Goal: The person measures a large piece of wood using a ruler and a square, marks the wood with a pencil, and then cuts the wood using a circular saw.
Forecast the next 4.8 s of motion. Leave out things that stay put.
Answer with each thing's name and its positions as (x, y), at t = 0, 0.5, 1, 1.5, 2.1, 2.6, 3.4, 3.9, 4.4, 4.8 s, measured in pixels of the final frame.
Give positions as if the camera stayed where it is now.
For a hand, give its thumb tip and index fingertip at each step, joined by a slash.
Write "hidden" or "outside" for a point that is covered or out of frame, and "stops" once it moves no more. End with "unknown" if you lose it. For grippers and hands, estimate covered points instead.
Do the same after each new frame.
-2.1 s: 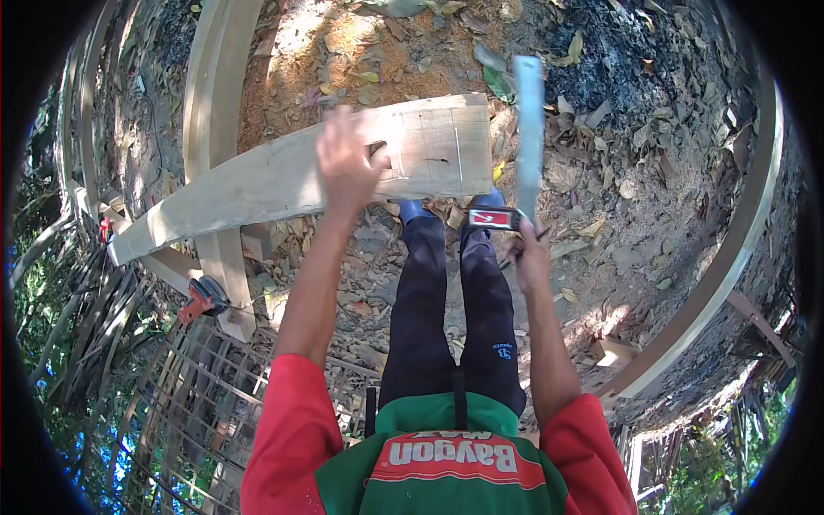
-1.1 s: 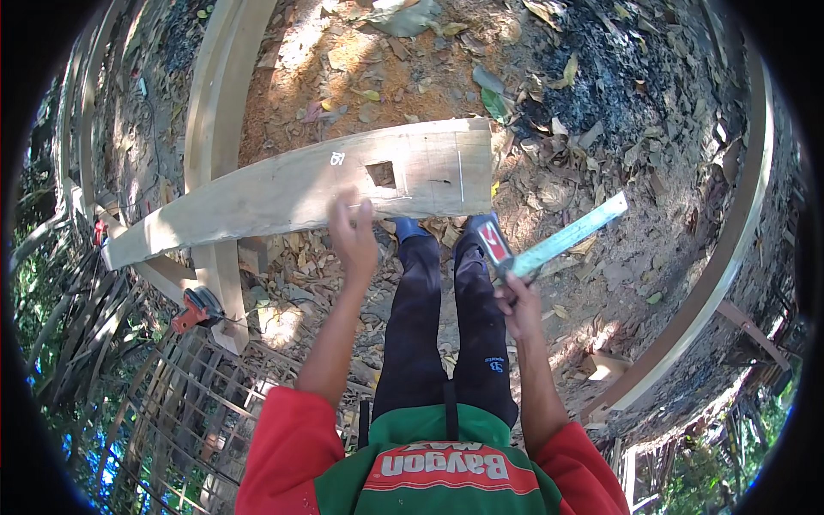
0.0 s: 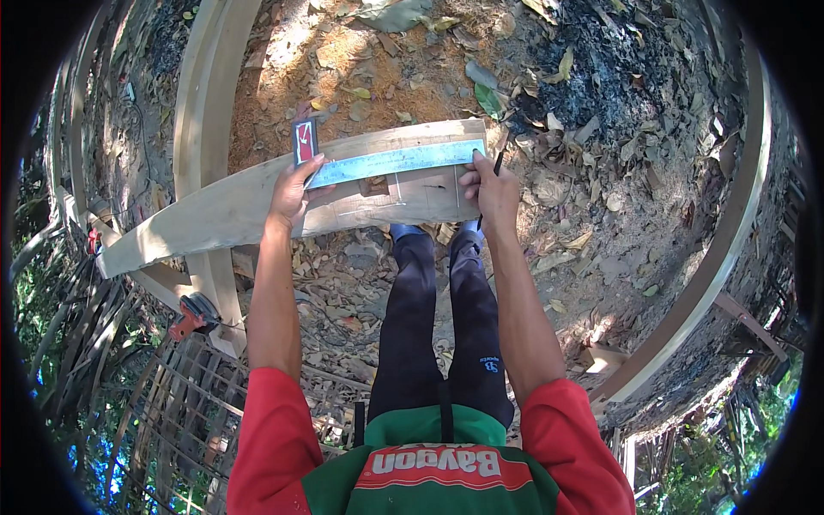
steel try square with red and black handle: (376, 164) (381, 164) (381, 166) (415, 173) (399, 104) (409, 89) (407, 62) (447, 72) (457, 162) (456, 164)
black pencil: (493, 180) (496, 178) (494, 185) (424, 221) (499, 194) (549, 209) (543, 180) (522, 136) (491, 154) (492, 166)
left hand: (316, 155)/(326, 160) (323, 153)/(330, 160) (321, 157)/(336, 163) (389, 261)/(391, 251) (388, 161)/(383, 117) (394, 139)/(400, 98) (387, 96)/(389, 75) (418, 30)/(394, 52) (452, 136)/(442, 148) (457, 144)/(447, 141)
right hand: (480, 155)/(467, 170) (481, 154)/(469, 168) (479, 157)/(467, 171) (399, 211)/(399, 231) (480, 177)/(467, 202) (539, 187)/(522, 202) (525, 161)/(517, 173) (499, 141)/(496, 147) (463, 144)/(459, 164) (465, 154)/(458, 173)

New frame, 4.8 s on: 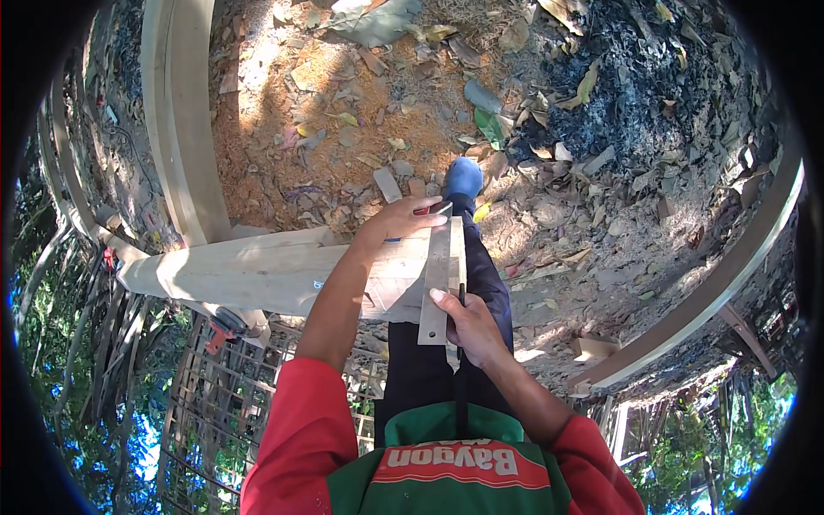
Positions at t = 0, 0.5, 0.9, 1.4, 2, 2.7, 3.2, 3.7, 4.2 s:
steel try square with red and black handle: (438, 265) (445, 262) (445, 264) (451, 267) (419, 266) (426, 271) (437, 265) (441, 268) (446, 268)
black pencil: (462, 303) (471, 297) (472, 299) (522, 296) (443, 296) (449, 307) (457, 301) (465, 308) (469, 305)
left hand: (444, 224)/(437, 201) (443, 239)/(441, 201) (444, 244)/(447, 204) (450, 242)/(450, 204) (419, 212)/(395, 202) (428, 214)/(411, 210) (448, 206)/(434, 201) (447, 221)/(436, 201) (448, 221)/(439, 203)
right hand: (437, 293)/(431, 307) (447, 286)/(438, 301) (456, 287)/(443, 306) (511, 265)/(497, 282) (420, 289)/(404, 295) (431, 292)/(413, 295) (436, 294)/(417, 296) (443, 299)/(428, 303) (450, 292)/(433, 296)

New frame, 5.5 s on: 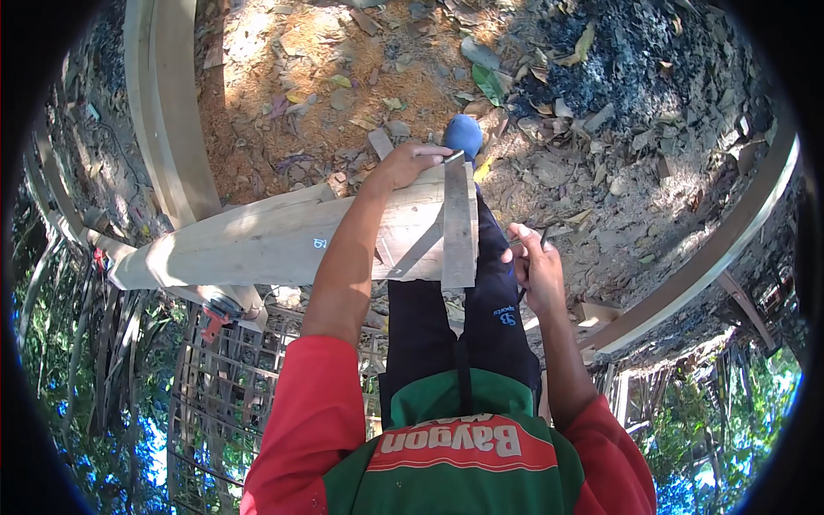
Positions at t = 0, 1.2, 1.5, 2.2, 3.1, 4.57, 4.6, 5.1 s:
steel try square with red and black handle: (457, 214) (462, 215) (464, 216) (460, 214) (461, 217) (239, 98) (220, 108) (194, 133)
black pencil: (536, 257) (507, 156) (498, 154) (504, 147) (492, 146) hidden hidden hidden
left hand: (441, 160)/(450, 153) (460, 180)/(454, 155) (461, 180)/(458, 156) (442, 161)/(450, 155) (458, 185)/(452, 157) (213, 147)/(227, 156) (195, 159)/(206, 164) (205, 159)/(211, 170)
right hand: (524, 229)/(510, 230) (503, 152)/(498, 150) (491, 151)/(492, 152) (500, 145)/(499, 147) (482, 147)/(486, 148) unknown

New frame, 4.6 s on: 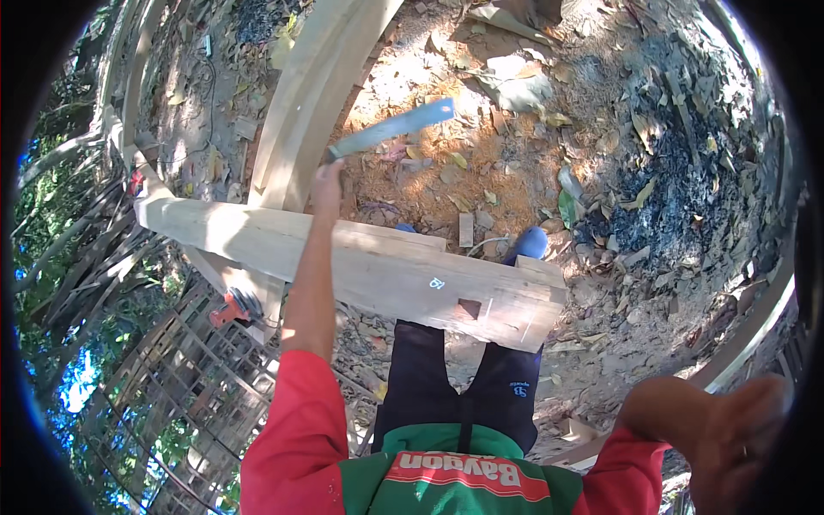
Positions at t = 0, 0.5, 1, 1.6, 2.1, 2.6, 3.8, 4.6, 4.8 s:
steel try square with red and black handle: (382, 131) (317, 137) (284, 148) stops
left hand: (338, 159)/(341, 169) (318, 164)/(314, 177) (307, 192)/(296, 181) (366, 391)/(365, 389) (336, 389)/(344, 387) (285, 393)/(291, 393) (182, 313)/(187, 312) (167, 169)/(169, 168) (178, 171)/(181, 168)

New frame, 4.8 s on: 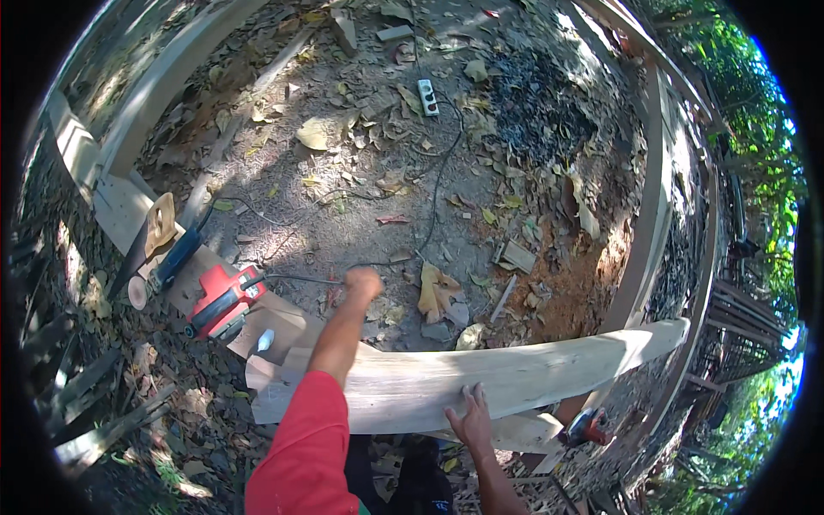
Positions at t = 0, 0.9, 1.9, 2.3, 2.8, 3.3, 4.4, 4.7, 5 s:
white power strip: (427, 98) (540, 228) (668, 417) (626, 400) (600, 407) (586, 396) stops
left hand: (368, 282)/(356, 276) (402, 265)/(436, 300) (688, 454)/(676, 451) (644, 411)/(636, 410) (545, 463)/(536, 463) (542, 436)/(528, 431) (642, 461)/(637, 453) (654, 471)/(652, 462) (623, 467)/(616, 464)
right hand: (436, 408)/(457, 383) (485, 428)/(455, 411) (490, 510)/(490, 497) outside/(515, 511) (562, 487)/(556, 482) (584, 449)/(573, 449) (632, 454)/(631, 451) (674, 460)/(676, 459) (705, 455)/(707, 448)

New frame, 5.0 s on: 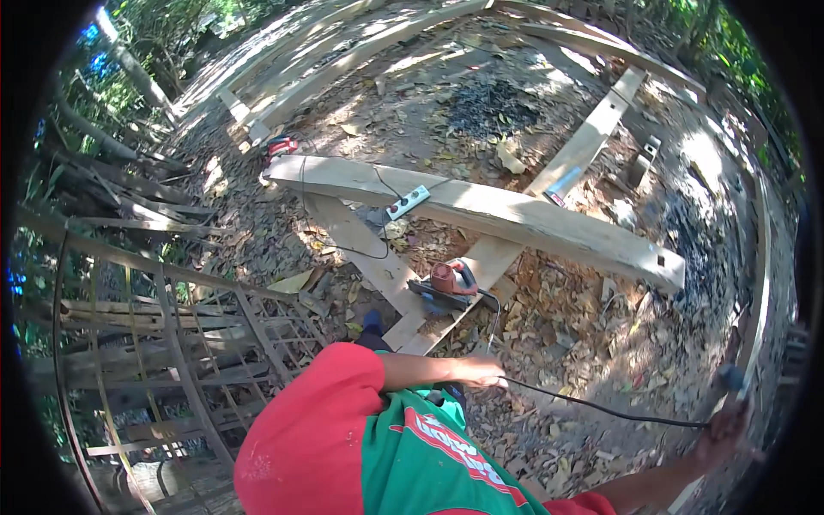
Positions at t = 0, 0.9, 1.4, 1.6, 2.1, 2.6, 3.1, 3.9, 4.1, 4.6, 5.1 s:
orange-red circular saw: (449, 286) (449, 286) (449, 286) (449, 286) (449, 286) (449, 286) (449, 286) (444, 283) (442, 291) (536, 355) (644, 418)
left hand: (501, 388)/(490, 380) (378, 234)/(378, 241) (407, 217)/(410, 226) (400, 211)/(402, 219) (401, 208)/(402, 216) (398, 206)/(401, 213) (358, 275)/(357, 284) (382, 455)/(384, 463) (406, 466)/(408, 472) (422, 445)/(423, 449) (438, 366)/(438, 376)
right hand: (741, 412)/(739, 386) (410, 248)/(417, 252) (421, 204)/(430, 205) (420, 197)/(428, 195) (426, 197)/(429, 197) (423, 197)/(426, 198) (470, 240)/(477, 249) (448, 273)/(451, 280) (455, 276)/(456, 283) (547, 339)/(547, 344) (653, 407)/(651, 410)

